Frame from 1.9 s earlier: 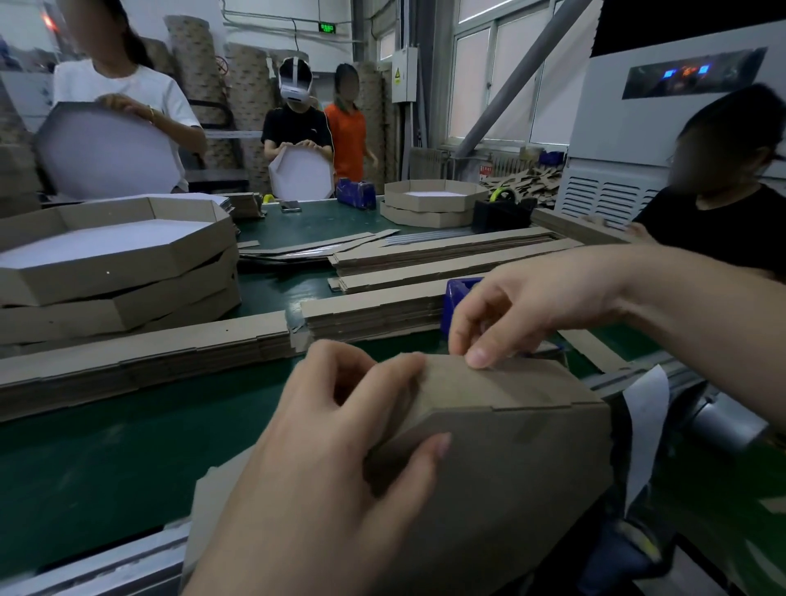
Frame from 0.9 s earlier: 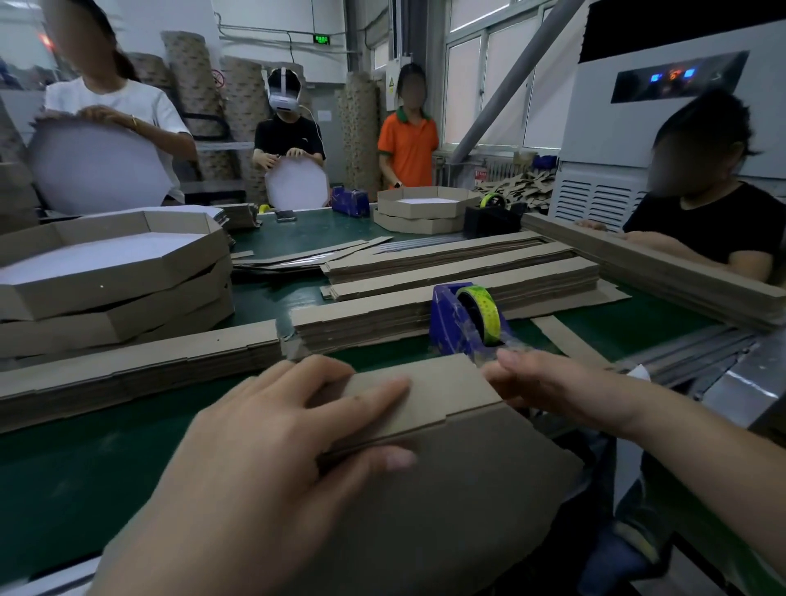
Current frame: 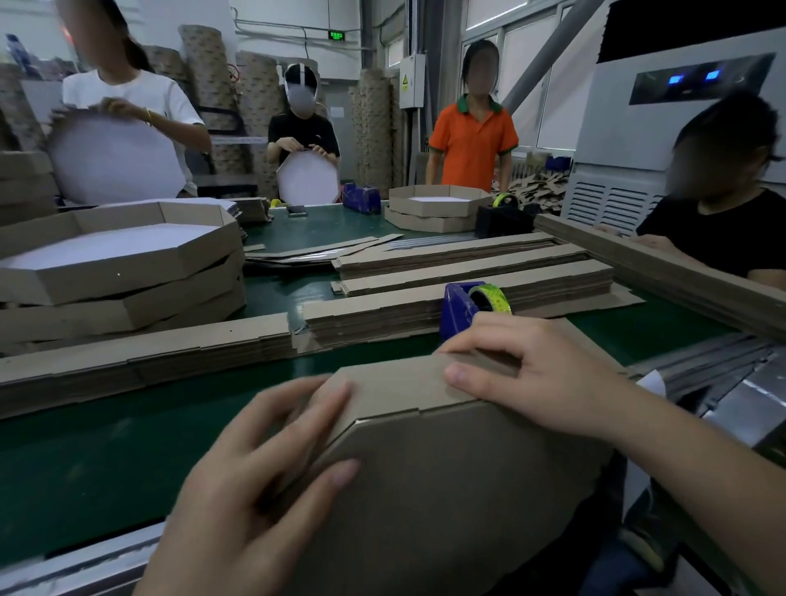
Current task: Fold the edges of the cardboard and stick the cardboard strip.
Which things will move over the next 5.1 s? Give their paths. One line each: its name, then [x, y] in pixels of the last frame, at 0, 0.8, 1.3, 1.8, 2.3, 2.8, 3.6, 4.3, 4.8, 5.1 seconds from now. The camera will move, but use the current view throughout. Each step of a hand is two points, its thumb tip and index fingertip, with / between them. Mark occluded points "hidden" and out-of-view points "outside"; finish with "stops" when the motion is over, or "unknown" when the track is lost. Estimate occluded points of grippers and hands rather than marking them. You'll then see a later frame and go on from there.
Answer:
octagonal cardboard box: [424, 479] [419, 464] [416, 469] [419, 475] [421, 477] [415, 491] [416, 502] [423, 500] stops
piece of clear tape: hidden hidden hidden hidden hidden hidden [530, 334] [547, 353] [452, 399] [451, 401]
left hand: [348, 468]/[358, 379] [419, 415]/[423, 356] [416, 417]/[421, 377] [433, 425]/[452, 391] [426, 428]/[452, 391] [423, 407]/[442, 375] [429, 405]/[449, 374] [445, 402]/[450, 384] [432, 412]/[444, 388] [441, 409]/[446, 387]
right hand: [441, 367]/[428, 358] [463, 346]/[436, 340] [462, 361]/[437, 350] [465, 368]/[432, 357] [467, 364]/[441, 357] [540, 293]/[522, 303] [536, 330]/[534, 334] [557, 341]/[556, 353] [469, 392]/[457, 416] [467, 394]/[460, 432]

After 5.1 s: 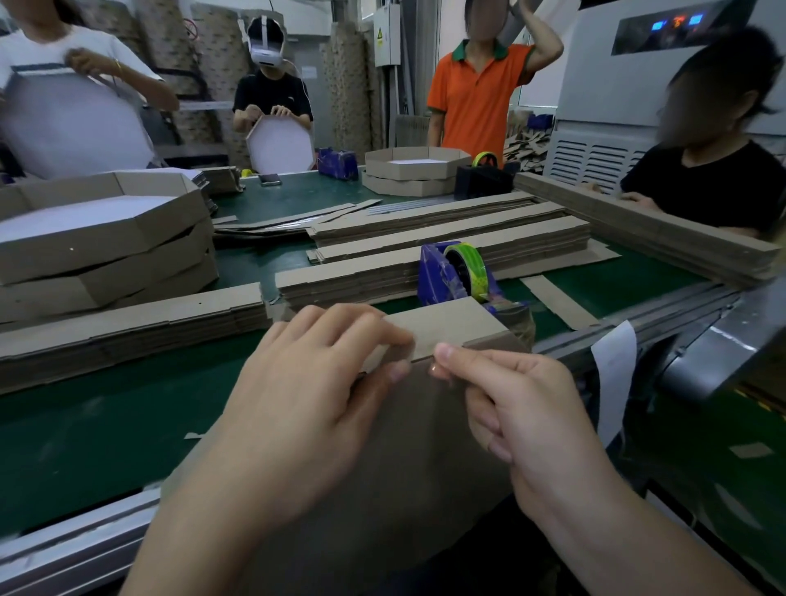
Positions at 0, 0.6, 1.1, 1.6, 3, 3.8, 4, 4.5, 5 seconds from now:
octagonal cardboard box: [393, 455] [387, 456] [389, 453] [396, 451] [416, 442] [408, 445] [408, 443] [401, 451] [405, 454]
piece of clear tape: [418, 354] [423, 364] [395, 363] [388, 372] hidden hidden hidden hidden hidden
piece of clear tape: hidden hidden hidden hidden hidden hidden hidden [500, 290] [528, 329]
left hand: [405, 361]/[413, 340] [442, 340]/[410, 362] [426, 364]/[409, 369] [421, 377]/[404, 367] [352, 390]/[364, 353] [419, 365]/[439, 334] [412, 367]/[430, 336] [402, 377]/[422, 339] [407, 377]/[427, 338]
right hand: [434, 347]/[428, 384] [422, 382]/[405, 390] [501, 326]/[496, 366] [507, 309]/[471, 326] [466, 320]/[449, 308] [524, 266]/[509, 280] [506, 282]/[503, 305] [505, 290]/[511, 291] [533, 328]/[548, 348]

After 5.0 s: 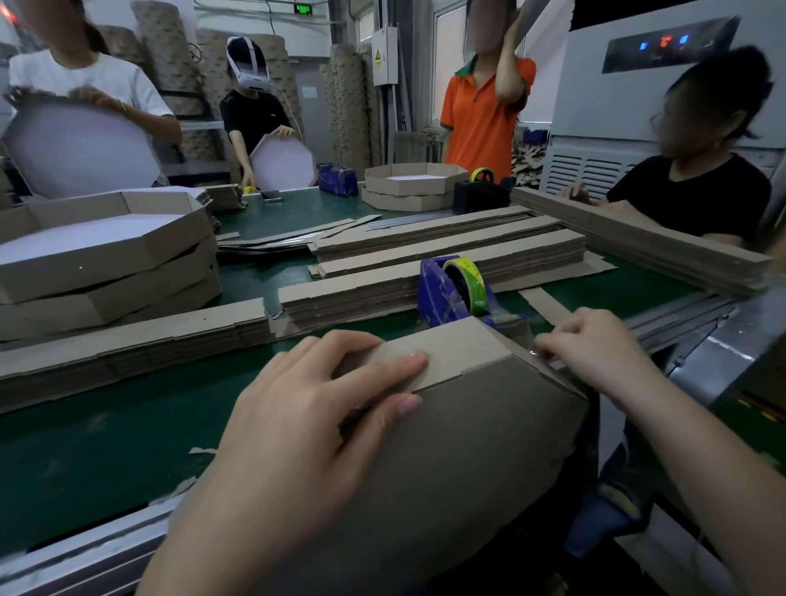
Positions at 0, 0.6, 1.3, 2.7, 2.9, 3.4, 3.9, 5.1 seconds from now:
octagonal cardboard box: [405, 465] [408, 464] [410, 465] [390, 473] [392, 484] [398, 452] [385, 461] [378, 454]
piece of clear tape: [526, 342] [434, 365] [440, 378] [393, 372] hidden hidden hidden hidden
left hand: [407, 389]/[425, 352] [413, 387]/[423, 363] [418, 393]/[449, 360] [409, 427]/[405, 355] [459, 407]/[430, 354] [387, 397]/[383, 325] [422, 383]/[436, 354] [403, 386]/[421, 356]
right hand: [531, 341]/[545, 360] [465, 386]/[437, 392] [445, 368]/[446, 406] [480, 316]/[460, 324] [462, 330]/[439, 338] [504, 309]/[476, 304] [449, 331]/[431, 322] [515, 270]/[496, 273]

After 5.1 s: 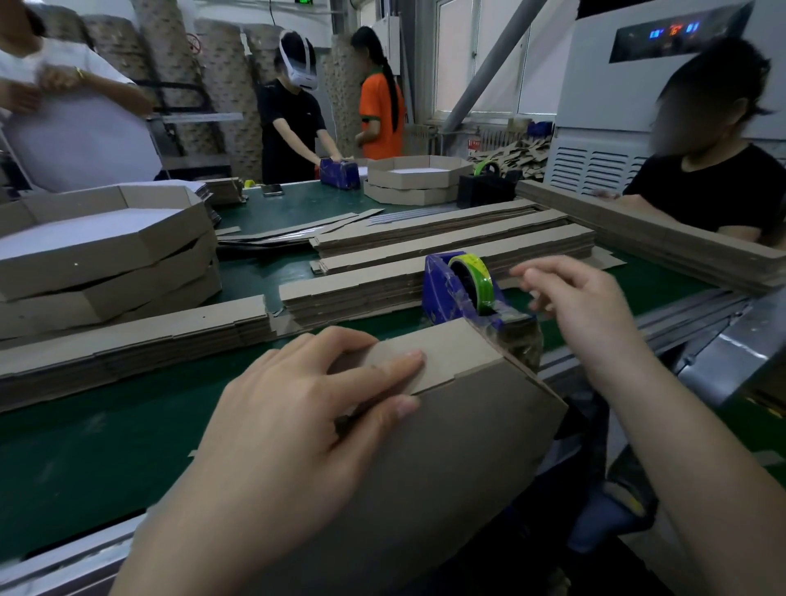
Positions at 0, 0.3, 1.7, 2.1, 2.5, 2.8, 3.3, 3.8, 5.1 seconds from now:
octagonal cardboard box: [387, 467] [387, 471] [397, 500] [406, 499] [407, 499] [410, 503] [393, 499] [395, 498] [388, 477]
piece of clear tape: hidden hidden [542, 332] [467, 374] [448, 383] [447, 390] [437, 395] [428, 400] [391, 381]
left hand: [413, 395]/[431, 360] [416, 394]/[429, 357] [442, 395]/[447, 362] [448, 395]/[448, 374] [440, 401]/[446, 375] [445, 408]/[465, 378] [445, 348]/[424, 376] [455, 377]/[429, 388] [456, 401]/[419, 372]
right hand: [527, 267]/[508, 270] [509, 297]/[508, 319] [553, 331]/[564, 356] [482, 361]/[475, 385] [463, 375]/[454, 411] [461, 378]/[452, 416] [443, 383]/[430, 421] [454, 396]/[435, 432] [453, 326]/[434, 346]

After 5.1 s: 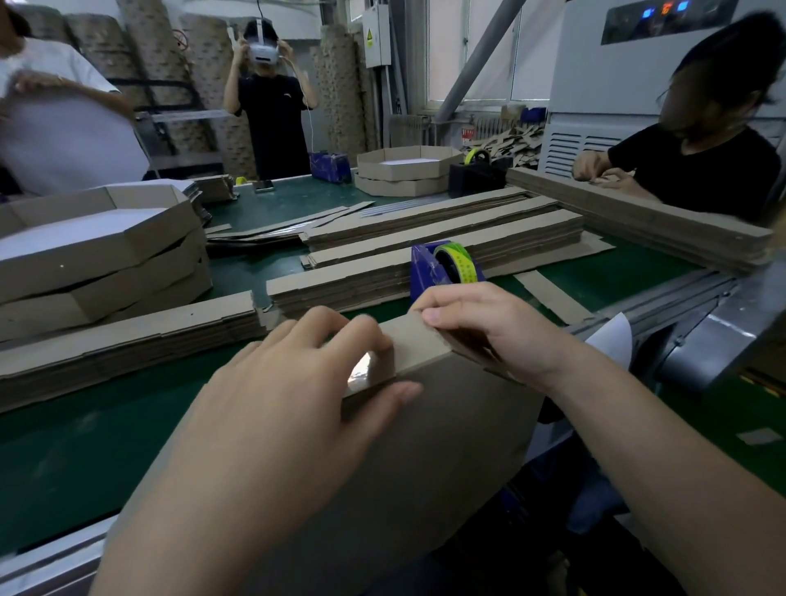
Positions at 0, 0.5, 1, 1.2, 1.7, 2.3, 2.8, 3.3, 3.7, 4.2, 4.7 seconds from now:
octagonal cardboard box: [362, 461] [358, 446] [361, 440] [360, 441] [357, 445] [363, 451] [363, 452] [361, 455] [356, 458] stops
piece of clear tape: hidden hidden [487, 285] [496, 291] [516, 325] [412, 334] [408, 346] [421, 353] [409, 347] [400, 355] [410, 355]
left hand: [424, 385]/[392, 359] [411, 367]/[382, 355] [411, 369]/[380, 357] [410, 367]/[380, 352] [406, 363]/[400, 339] [406, 392]/[399, 366] [415, 394]/[382, 341] [395, 384]/[409, 356] [386, 376]/[398, 358] [401, 380]/[380, 371] [399, 381]/[397, 356]
right hand: [426, 313]/[409, 333] [504, 267]/[494, 276] [488, 282]/[490, 291] [505, 294]/[513, 302] [536, 324]/[555, 346] [431, 324]/[451, 341] [430, 330]/[450, 342] [418, 347]/[450, 358] [421, 346]/[476, 359] [410, 352]/[373, 328] [476, 240]/[470, 250]

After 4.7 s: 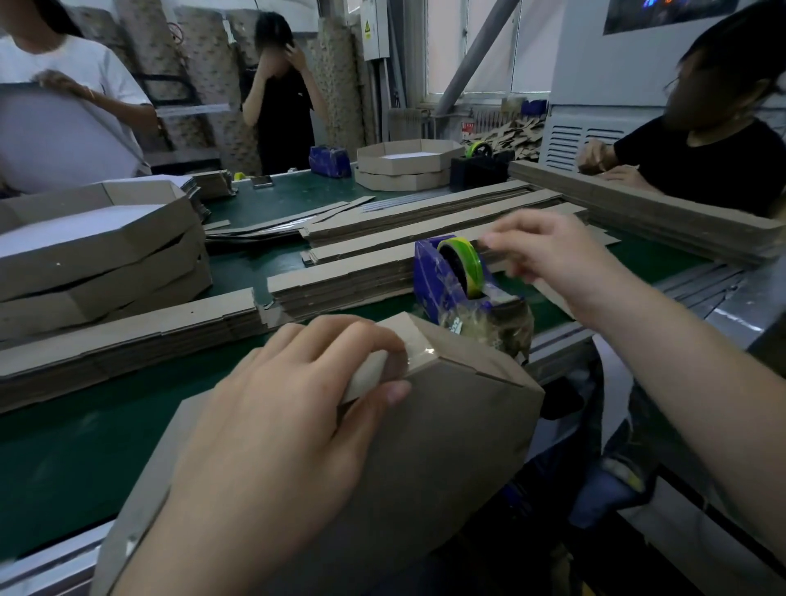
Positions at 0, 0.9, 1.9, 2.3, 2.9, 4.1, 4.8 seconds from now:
octagonal cardboard box: [365, 465] [374, 463] [375, 463] [370, 467] [373, 467] [375, 467] [334, 513]
piece of clear tape: [420, 355] [429, 354] [427, 362] [418, 372] [422, 374] hidden hidden
piece of clear tape: hidden [497, 279] [427, 267] [418, 330] [403, 331] [390, 340] hidden
left hand: [410, 382]/[407, 356] [416, 380]/[411, 356] [421, 387]/[402, 362] [415, 399]/[396, 370] [409, 395]/[407, 352] [405, 414]/[397, 348] [327, 478]/[310, 328]
right hand: [484, 234]/[477, 245] [504, 281]/[517, 284] [453, 275]/[468, 294] [431, 319]/[451, 331] [421, 333]/[460, 343] [391, 312]/[359, 324] [349, 390]/[305, 335]

